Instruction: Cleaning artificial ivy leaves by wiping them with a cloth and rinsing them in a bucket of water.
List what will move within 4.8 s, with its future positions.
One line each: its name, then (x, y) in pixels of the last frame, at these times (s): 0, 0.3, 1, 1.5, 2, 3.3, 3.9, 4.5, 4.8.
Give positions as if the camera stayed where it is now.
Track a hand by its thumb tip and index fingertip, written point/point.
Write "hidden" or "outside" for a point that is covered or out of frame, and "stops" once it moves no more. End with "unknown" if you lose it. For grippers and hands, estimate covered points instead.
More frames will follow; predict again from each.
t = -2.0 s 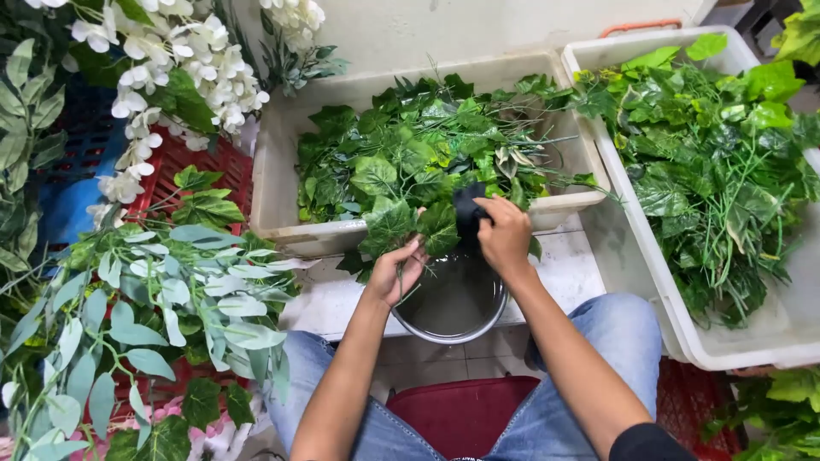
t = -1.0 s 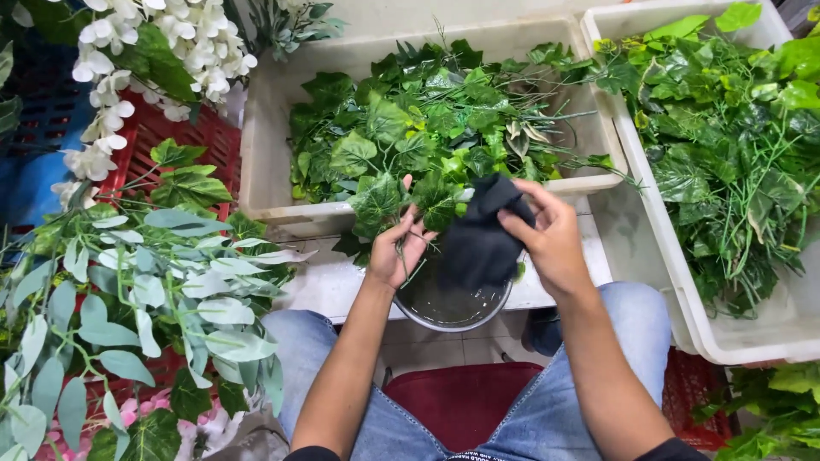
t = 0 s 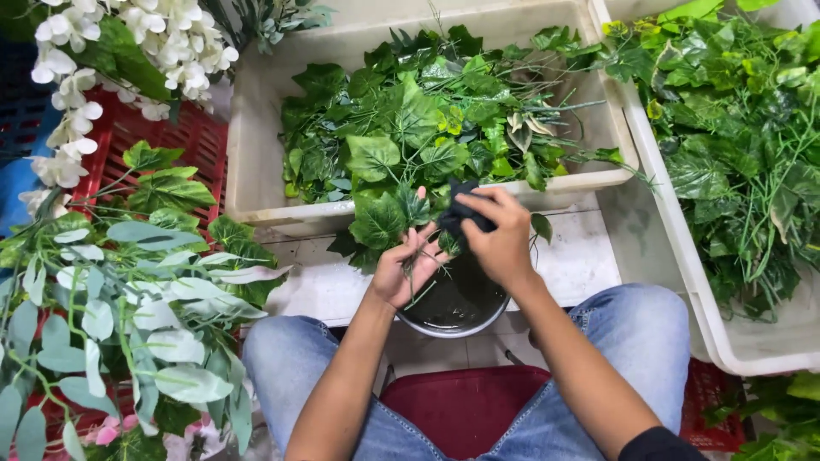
black cloth: (464, 210) (469, 222) (445, 225) (489, 242) (470, 260) (450, 224) (438, 241) (484, 214) (502, 215)
artificial ivy sprig with green and yellow-edged leaves: (400, 199) (412, 196) (424, 186) (410, 195) (424, 199) (425, 228) (422, 225) (432, 231) (427, 224)
left hand: (410, 230)/(437, 222) (441, 248)/(452, 235) (454, 268)/(460, 257) (422, 226)/(419, 187) (461, 305)/(464, 300) (454, 274)/(455, 231) (443, 286)/(440, 242) (459, 275)/(439, 214) (451, 273)/(437, 219)
right hand: (468, 220)/(455, 199) (467, 231)/(463, 213) (453, 233)/(437, 221) (525, 230)/(517, 219) (447, 275)/(463, 243) (482, 224)/(448, 210) (445, 244)/(429, 225) (492, 204)/(497, 189) (516, 199)/(525, 182)

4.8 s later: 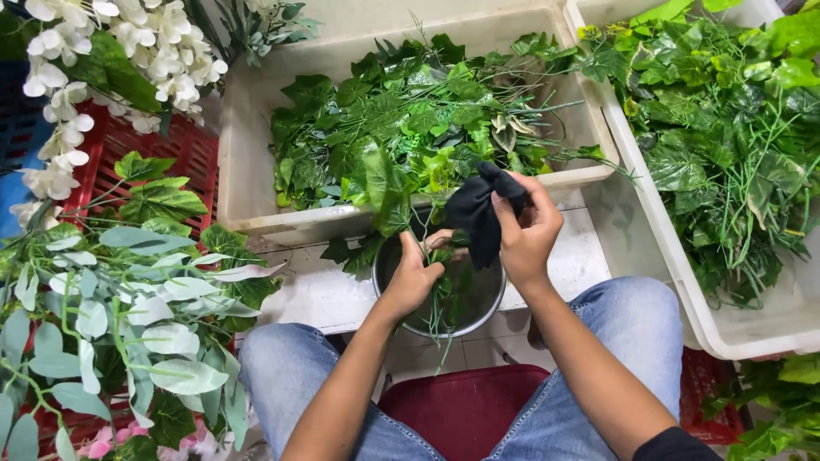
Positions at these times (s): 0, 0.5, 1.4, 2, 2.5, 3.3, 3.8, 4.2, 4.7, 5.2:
black cloth: (480, 209) (440, 235) (463, 219) (436, 197) (430, 241) (429, 264) (480, 210) (408, 232) (394, 269) (443, 229)
artificial ivy sprig with green and yellow-edged leaves: (413, 224) (412, 239) (414, 257) (411, 251) (378, 195) (408, 222) (373, 224) (357, 208) (365, 216) (370, 197)
left hand: (438, 271)/(421, 219) (434, 269)/(421, 233) (428, 287)/(437, 219) (426, 286)/(428, 217) (405, 206)/(363, 183) (426, 256)/(430, 194) (359, 201)/(371, 198) (378, 206)/(389, 191) (362, 203)/(374, 186) (379, 199)/(392, 181)
right hand: (493, 192)/(501, 176) (440, 237)/(429, 222) (460, 197)/(472, 171) (452, 204)/(429, 191) (414, 270)/(413, 222) (448, 252)/(444, 242) (496, 196)/(497, 183) (422, 272)/(390, 255) (404, 302)/(376, 290) (456, 251)/(437, 237)

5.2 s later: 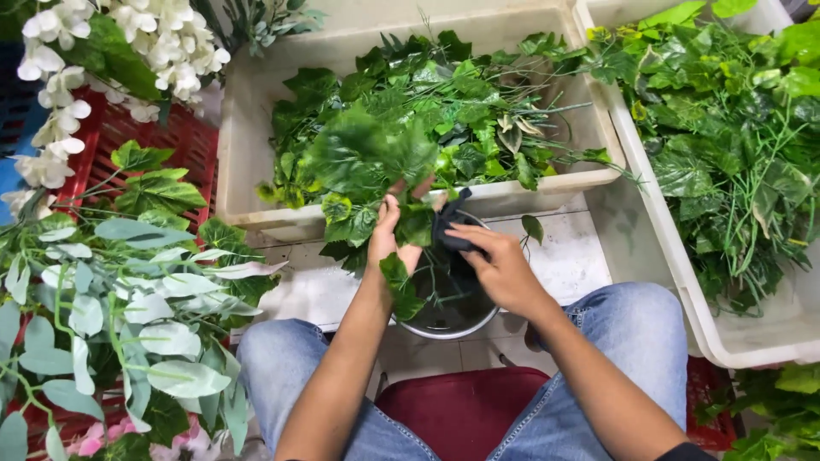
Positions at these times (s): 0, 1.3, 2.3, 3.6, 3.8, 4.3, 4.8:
black cloth: (451, 228) (444, 230) (453, 264) (487, 200) (451, 214) (437, 208) (436, 307)
artificial ivy sprig with green and yellow-edged leaves: (378, 192) (405, 220) (414, 231) (432, 281) (430, 301) (419, 288) (374, 230)
left hand: (386, 194)/(401, 177) (419, 246)/(423, 253) (437, 221)/(427, 194) (456, 265)/(424, 183) (451, 277)/(442, 213) (433, 248)/(402, 182) (388, 209)/(338, 149)
right hand: (463, 250)/(445, 236) (460, 245)/(436, 230) (440, 267)/(443, 257) (486, 190)/(491, 167) (455, 215)/(445, 205) (452, 229)/(432, 215) (458, 308)/(438, 306)

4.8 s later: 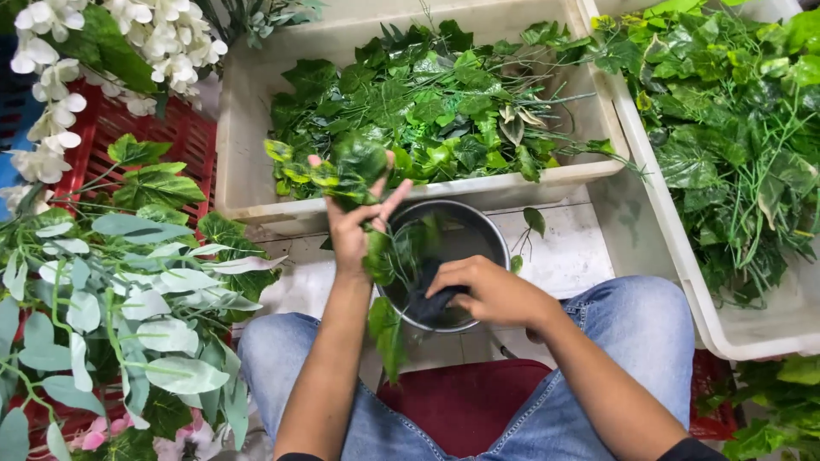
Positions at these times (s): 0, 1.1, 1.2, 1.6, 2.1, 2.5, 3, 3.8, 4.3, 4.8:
black cloth: (432, 301) hidden hidden hidden hidden hidden hidden hidden hidden (429, 258)
artificial ivy sprig with green and yellow-edged leaves: (369, 224) (526, 122) (625, 105) outside (694, 99) stops
left hand: (381, 203)/(330, 142) (533, 125)/(503, 73) (585, 107)/(546, 45) (732, 109)/(647, 91) (746, 184)/(724, 109) (698, 212)/(719, 170) (691, 218)/(725, 167) (775, 173)/(808, 169) (478, 242)/(493, 240) (436, 286)/(422, 233)
right hand: (454, 302)/(433, 300) (550, 159)/(554, 152) (611, 127)/(618, 120) (786, 169)/(819, 162) (770, 179)/outside (721, 190)/(750, 174) (813, 167)/outside (762, 195)/(790, 156) (477, 246)/(475, 215) (441, 260)/(430, 250)

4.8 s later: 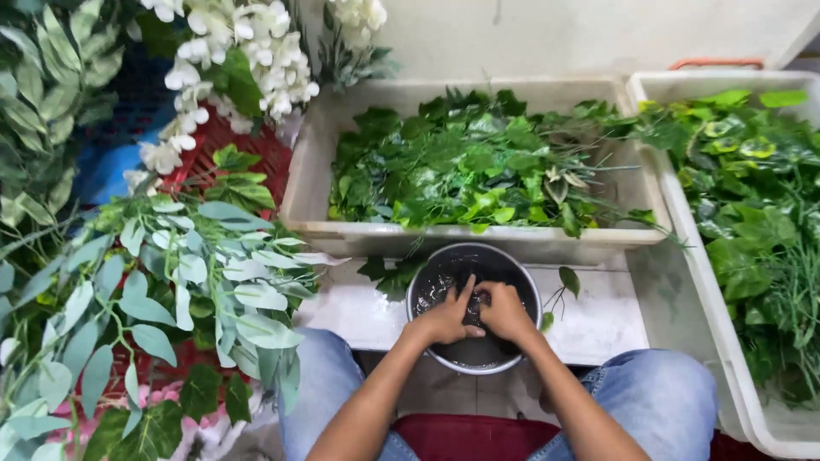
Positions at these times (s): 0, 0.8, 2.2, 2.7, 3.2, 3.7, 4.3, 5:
black cloth: (473, 305) (474, 288) (469, 293) (479, 297) (484, 289) (490, 275) (484, 284) (487, 277)
left hand: (479, 332)/(470, 280) (466, 255)/(477, 273) (453, 251)/(447, 287) (488, 330)/(489, 291) (489, 324)/(499, 305) (482, 264)/(482, 274) (471, 262)/(493, 261) (480, 267)/(476, 269)
right hand: (483, 309)/(474, 297) (493, 269)/(470, 279) (484, 274)/(478, 309) (484, 269)/(496, 288) (486, 287)/(490, 277) (501, 244)/(494, 271) (492, 282)/(500, 289) (485, 260)/(496, 286)

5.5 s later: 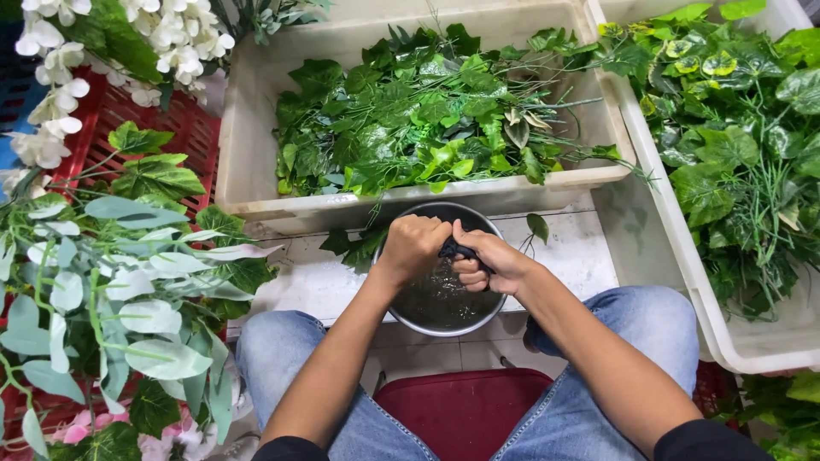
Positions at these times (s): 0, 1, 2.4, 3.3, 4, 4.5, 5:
black cloth: (455, 250) (449, 226) (448, 245) (440, 232) (441, 173) hidden hidden
left hand: (438, 222)/(444, 236) (433, 247)/(430, 228) (438, 227)/(437, 215) (446, 246)/(433, 236) (433, 121)/(414, 112) (411, 90)/(410, 93) (425, 97)/(421, 90)
right hand: (456, 216)/(462, 256) (455, 227)/(472, 231) (462, 236)/(445, 226) (447, 217)/(439, 226) (439, 158)/(439, 153) (443, 93)/(440, 85) (446, 76)/(442, 66)

